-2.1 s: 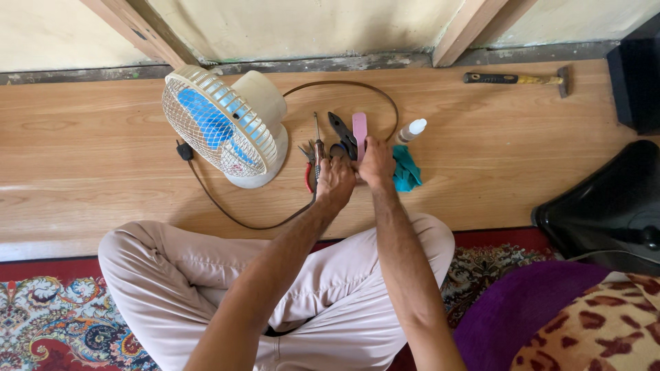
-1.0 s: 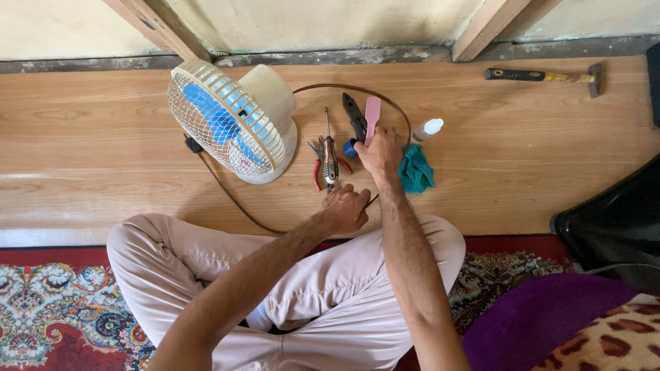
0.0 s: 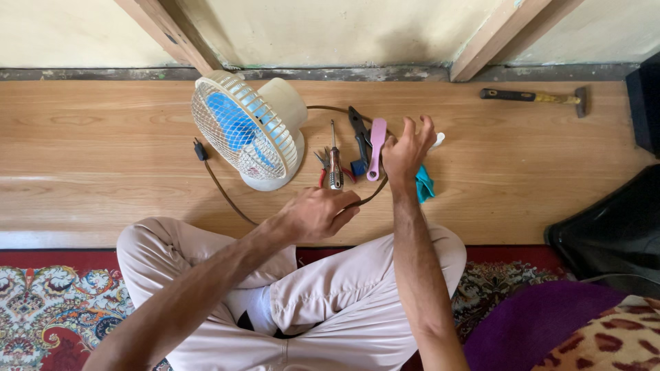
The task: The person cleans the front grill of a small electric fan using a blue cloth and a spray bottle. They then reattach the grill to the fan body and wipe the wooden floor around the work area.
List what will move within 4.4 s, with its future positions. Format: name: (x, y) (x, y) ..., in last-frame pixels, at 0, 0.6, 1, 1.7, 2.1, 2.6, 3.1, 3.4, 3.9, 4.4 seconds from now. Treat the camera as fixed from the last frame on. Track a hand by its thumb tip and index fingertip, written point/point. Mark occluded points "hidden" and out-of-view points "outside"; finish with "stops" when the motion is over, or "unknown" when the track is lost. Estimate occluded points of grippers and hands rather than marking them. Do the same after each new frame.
brown fan power cord with black plug: (371, 196) (352, 201) (357, 197) (272, 211) (230, 192) (193, 155) (123, 155) (111, 116) (156, 109) (130, 87)
left hand: (355, 211)/(352, 205) (325, 229)/(330, 214) (322, 225)/(325, 213) (199, 241)/(207, 236) (153, 197)/(141, 199) (121, 146)/(124, 136) (89, 145)/(84, 132) (87, 124)/(73, 98) (183, 140)/(192, 134) (141, 125)/(159, 132)
right hand: (392, 138)/(404, 121) (380, 136)/(383, 128) (381, 119)/(387, 105) (350, 140)/(358, 122) (310, 178)/(308, 168) (247, 195)/(241, 180) (158, 155)/(149, 158) (149, 126)/(160, 117) (103, 76)/(107, 64) (147, 24)/(149, 17)

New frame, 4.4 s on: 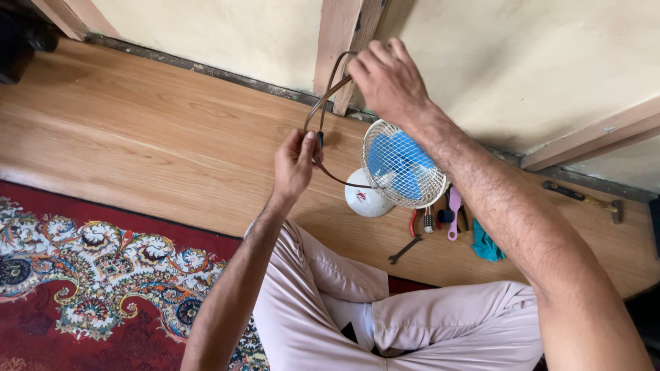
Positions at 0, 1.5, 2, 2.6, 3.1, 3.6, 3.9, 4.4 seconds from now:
brown fan power cord with black plug: (318, 104) (371, 95) (390, 78) (414, 92) (429, 98) (458, 116) (481, 132) (504, 181)
left hand: (311, 133)/(317, 143) (310, 125)/(315, 127) (328, 130)/(329, 131) (349, 122)/(343, 125) (371, 105)/(367, 107) (406, 131)/(398, 134) (406, 136)/(410, 133) (434, 170)/(436, 170)
right hand: (356, 68)/(359, 64) (444, 89)/(462, 112) (466, 46)/(475, 71) (494, 93)/(480, 93) (479, 136)/(469, 131) (468, 160)/(464, 154) (465, 174)/(461, 171) (464, 184)/(460, 183)

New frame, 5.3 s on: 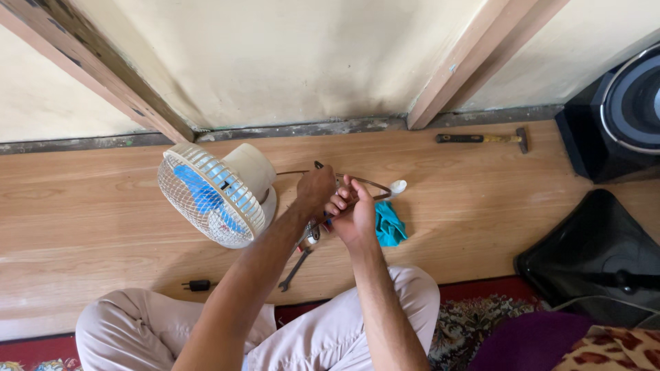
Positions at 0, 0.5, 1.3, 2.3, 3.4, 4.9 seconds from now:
brown fan power cord with black plug: (378, 187) (373, 215) (322, 265) (222, 249) (197, 227) (157, 177)
left hand: (330, 176)/(328, 181) (322, 220)/(323, 211) (291, 250)/(286, 233) (217, 279)/(222, 267) (199, 257)/(201, 263) (160, 233)/(179, 227)
right hand: (355, 181)/(348, 180) (337, 190)/(327, 194) (339, 242)/(343, 238) (226, 251)/(237, 252) (230, 207)/(238, 192) (161, 137)/(152, 125)

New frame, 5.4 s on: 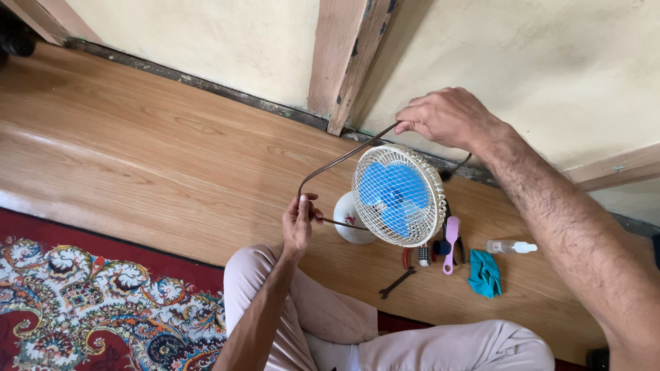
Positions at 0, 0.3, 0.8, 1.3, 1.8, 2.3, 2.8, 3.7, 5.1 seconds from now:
brown fan power cord with black plug: (345, 156) (348, 149) (357, 136) (383, 143) (439, 158) (447, 180) (446, 193) (456, 275) (358, 267)
left hand: (304, 197)/(316, 197) (306, 195)/(317, 196) (316, 183)/(323, 184) (332, 174)/(333, 172) (350, 203)/(356, 202) (340, 214)/(349, 214) (355, 233)/(354, 232) (408, 304)/(399, 301) (311, 238)/(298, 221)
right hand: (400, 128)/(400, 126) (399, 127)/(402, 125) (414, 104)/(413, 116) (451, 130)/(448, 147) (491, 159)/(485, 173) (496, 192)/(490, 203) (484, 219)/(475, 225) (480, 244)/(474, 248) (407, 273)/(424, 247)

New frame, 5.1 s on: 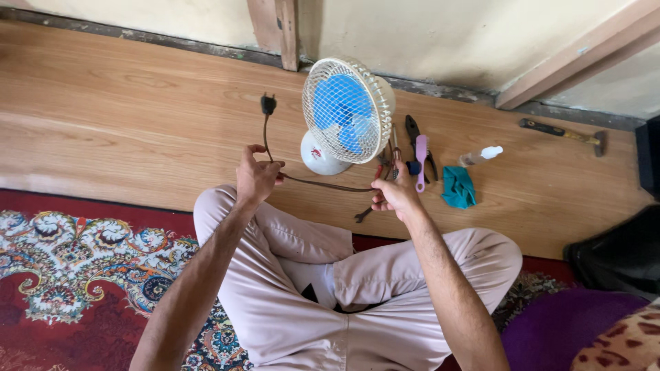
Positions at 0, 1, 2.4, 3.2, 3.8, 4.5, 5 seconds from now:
brown fan power cord with black plug: (328, 185) (293, 161) (267, 128) (245, 133) (256, 93) (292, 81) (330, 80)
left hand: (277, 163)/(263, 150) (254, 119)/(252, 106) (236, 89)/(236, 74) (242, 95)/(253, 98) (270, 105)/(273, 105) (287, 103)/(291, 102) (307, 114)/(309, 104)
right hand: (374, 185)/(391, 161) (355, 177)/(362, 165) (273, 71)/(272, 54) (262, 59)/(269, 58) (282, 46)/(283, 38) (342, 54)/(343, 49) (372, 74)/(373, 72)

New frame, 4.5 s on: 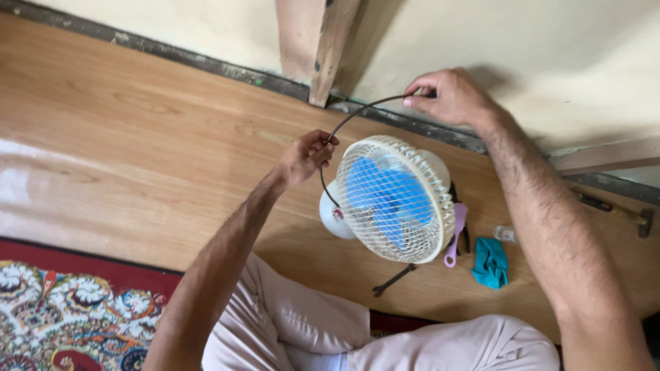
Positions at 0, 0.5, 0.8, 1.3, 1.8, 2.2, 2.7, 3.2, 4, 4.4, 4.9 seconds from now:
brown fan power cord with black plug: (340, 125) (384, 125) (404, 120) (427, 145) (439, 157) (441, 169) (453, 182) (436, 191) (397, 222) (385, 247) (358, 228)
left hand: (332, 149)/(335, 145) (353, 162)/(355, 147) (331, 170)/(340, 164) (322, 205)/(326, 197) (328, 186)/(329, 177) (346, 194)/(338, 182) (356, 202)/(347, 199) (319, 186)/(321, 175) (388, 233)/(389, 232) (369, 265)/(375, 233) (335, 236)/(349, 224)
right hand: (407, 103)/(408, 94) (436, 125)/(435, 120) (456, 127)/(454, 126) (472, 168)/(467, 168) (482, 191)/(477, 190) (495, 202)/(491, 205) (517, 206)/(509, 208) (483, 231)/(485, 231) (402, 296)/(410, 296) (368, 293)/(374, 292) (330, 258)/(331, 254)

